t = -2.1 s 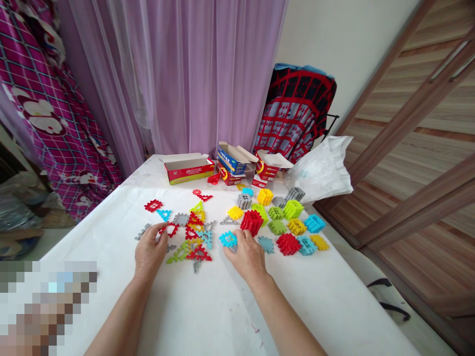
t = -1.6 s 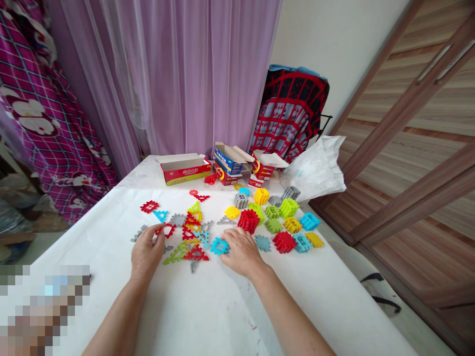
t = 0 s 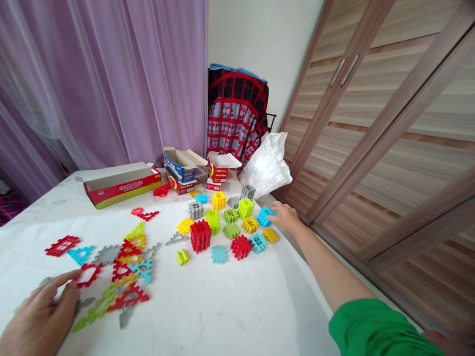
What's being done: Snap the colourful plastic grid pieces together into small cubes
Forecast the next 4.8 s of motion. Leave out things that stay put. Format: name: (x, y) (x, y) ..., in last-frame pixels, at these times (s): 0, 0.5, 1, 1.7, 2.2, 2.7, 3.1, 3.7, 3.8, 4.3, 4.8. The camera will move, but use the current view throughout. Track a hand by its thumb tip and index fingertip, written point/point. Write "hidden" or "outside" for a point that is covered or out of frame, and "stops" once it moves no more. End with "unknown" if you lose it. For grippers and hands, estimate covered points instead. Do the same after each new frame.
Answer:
grey solid square piece: (108, 254) (108, 254) (108, 254) (108, 254) (108, 254) (108, 254) (113, 252) (130, 257) (133, 257) (149, 261) (149, 261)
blue triangle grid piece: (82, 255) (82, 255) (82, 255) (82, 255) (91, 254) (78, 265) hidden hidden hidden hidden (64, 272)
right hand: (269, 216)/(270, 206) (269, 217)/(269, 206) (265, 212)/(263, 206) (166, 294)/(155, 302) (168, 291)/(158, 294) stops

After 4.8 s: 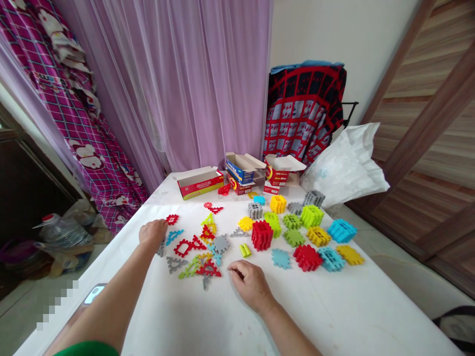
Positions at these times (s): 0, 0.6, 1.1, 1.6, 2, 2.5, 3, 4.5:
grey solid square piece: (220, 243) (220, 243) (220, 243) (221, 243) (218, 252) (276, 279) (273, 279) (296, 198)
red square grid piece: (171, 220) (174, 213) (186, 224) stops
left hand: (169, 223)/(167, 227) (177, 219)/(175, 221) (168, 227)/(170, 224) (162, 244)/(165, 238) stops
right hand: (235, 271)/(227, 273) (234, 271)/(227, 272) (236, 271)/(228, 268) (220, 251)/(224, 240) (223, 267)/(224, 244) (287, 294)/(278, 268) (274, 290)/(274, 274) (299, 204)/(291, 195)

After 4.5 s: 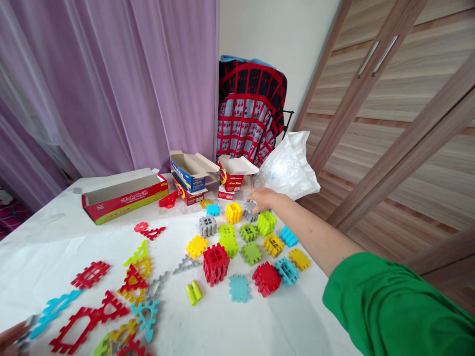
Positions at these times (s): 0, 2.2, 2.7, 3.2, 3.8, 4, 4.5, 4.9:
red triangle grid piece: (133, 280) (133, 280) (133, 280) (133, 280) (135, 280) (135, 281) (161, 246) (163, 248)
right hand: (254, 214)/(246, 203) (252, 221)/(243, 211) (252, 213)/(242, 213) (240, 204)/(233, 206) (133, 297)/(139, 281) (136, 291)/(139, 282) (167, 246)/(167, 242) (172, 240)/(171, 237)

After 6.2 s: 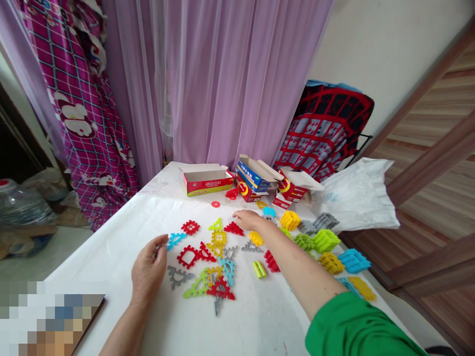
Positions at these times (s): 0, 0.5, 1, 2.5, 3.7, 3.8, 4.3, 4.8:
red square grid piece: (191, 227) (191, 227) (191, 227) (189, 227) (277, 228) (282, 230) (293, 231) (231, 258)
right hand: (236, 222)/(231, 219) (236, 235)/(232, 230) (236, 230)/(233, 225) (189, 236)/(192, 224) (277, 238)/(277, 223) (282, 240)/(282, 223) (290, 238)/(295, 226) (229, 261)/(237, 259)

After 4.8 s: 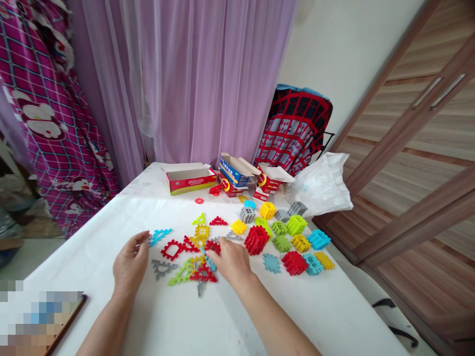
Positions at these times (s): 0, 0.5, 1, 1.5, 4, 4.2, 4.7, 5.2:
red square grid piece: (213, 247) (212, 249) (217, 244) (261, 231) stops
left hand: (144, 240)/(149, 233) (145, 241)/(149, 234) (145, 240)/(149, 233) (145, 241)/(148, 234) (222, 230)/(220, 219) (240, 226)/(240, 220) (248, 224)/(250, 218) (250, 225)/(257, 224)
right hand: (211, 250)/(219, 247) (215, 261)/(214, 250) (224, 254)/(225, 244) (263, 237)/(267, 230) (304, 231)/(277, 215) (297, 232)/(269, 217) (291, 234)/(264, 221) (288, 235)/(262, 221)

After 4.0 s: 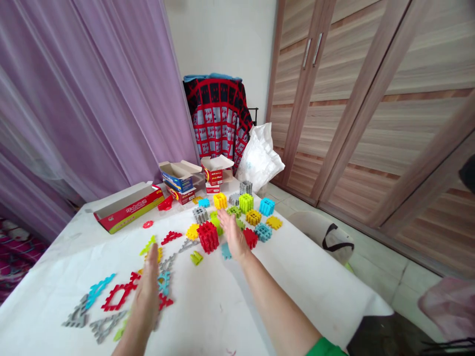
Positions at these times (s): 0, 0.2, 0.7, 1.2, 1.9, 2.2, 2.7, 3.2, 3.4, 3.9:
left hand: (155, 255)/(162, 240) (178, 239)/(187, 229) (190, 231)/(198, 221) (194, 230)/(207, 224) (206, 248)/(188, 228) (206, 246)/(191, 224) (209, 246)/(200, 227) (210, 246)/(205, 231) (211, 247)/(203, 228) (200, 254)/(198, 242)
right hand: (235, 214)/(217, 208) (229, 219)/(211, 213) (226, 222)/(209, 219) (224, 225)/(207, 220) (235, 231)/(217, 229) (233, 231)/(216, 231) (229, 233)/(213, 231) (228, 230)/(215, 230) unknown

